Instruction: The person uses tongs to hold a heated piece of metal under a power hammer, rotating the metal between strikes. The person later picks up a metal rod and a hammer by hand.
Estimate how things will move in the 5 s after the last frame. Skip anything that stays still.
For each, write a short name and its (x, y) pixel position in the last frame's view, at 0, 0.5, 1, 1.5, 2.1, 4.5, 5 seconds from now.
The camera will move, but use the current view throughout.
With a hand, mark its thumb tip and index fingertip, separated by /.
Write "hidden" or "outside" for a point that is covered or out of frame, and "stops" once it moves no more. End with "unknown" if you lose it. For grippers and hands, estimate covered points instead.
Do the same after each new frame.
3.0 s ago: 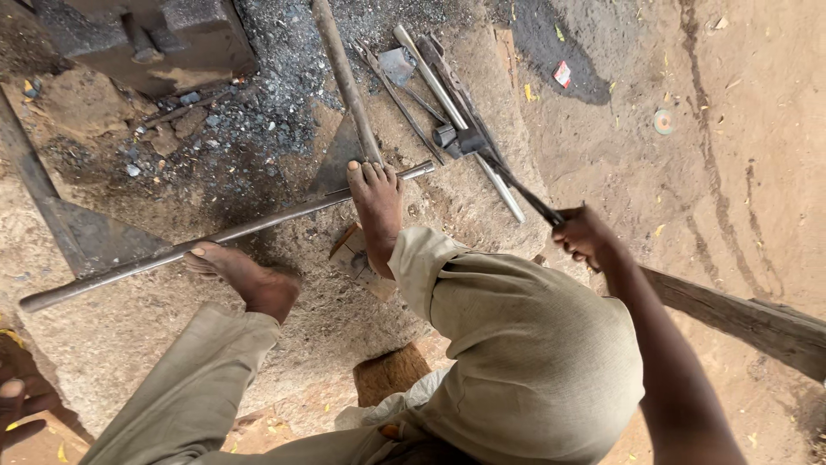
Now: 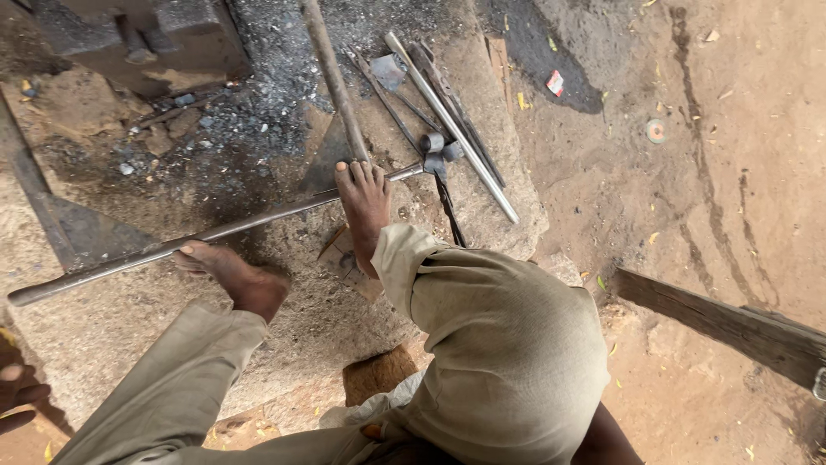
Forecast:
long black metal tongs: (447, 207) (440, 208) (455, 192) (446, 194) (438, 197) (409, 178) (409, 178)
flat blue-grey metal piece: (434, 164) (413, 144) (439, 120) (426, 129) (416, 140) (362, 94) (362, 94)
small curled metal band: (432, 142) (424, 125) (421, 115) stops
right hand: (352, 188)/(342, 168) (358, 190)/(341, 165) (358, 203)/(324, 179) (340, 198)/(322, 179) (339, 192)/(322, 175) (415, 119)/(433, 131) (421, 127)/(431, 142)

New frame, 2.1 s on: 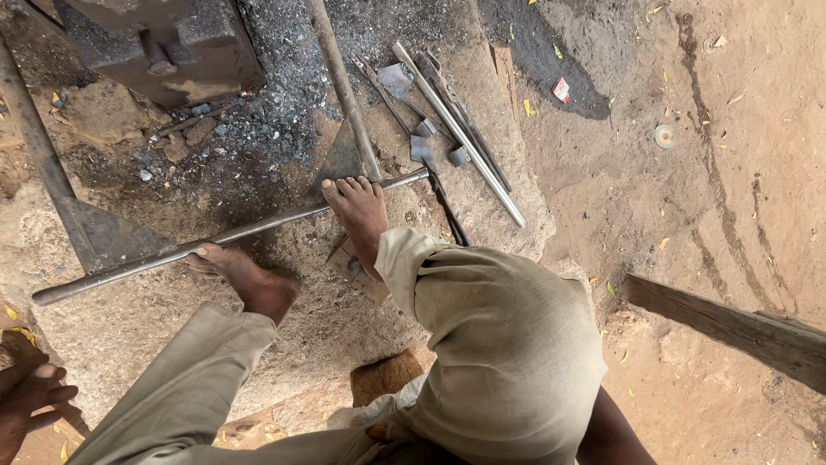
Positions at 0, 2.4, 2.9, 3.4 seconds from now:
long black metal tongs: (444, 204) (416, 186) stops
flat blue-grey metal piece: (421, 149) (368, 105) stops
right hand: (346, 201)/(330, 185) (421, 128)/(440, 140) (428, 135)/(438, 150) (486, 155)/(493, 142)

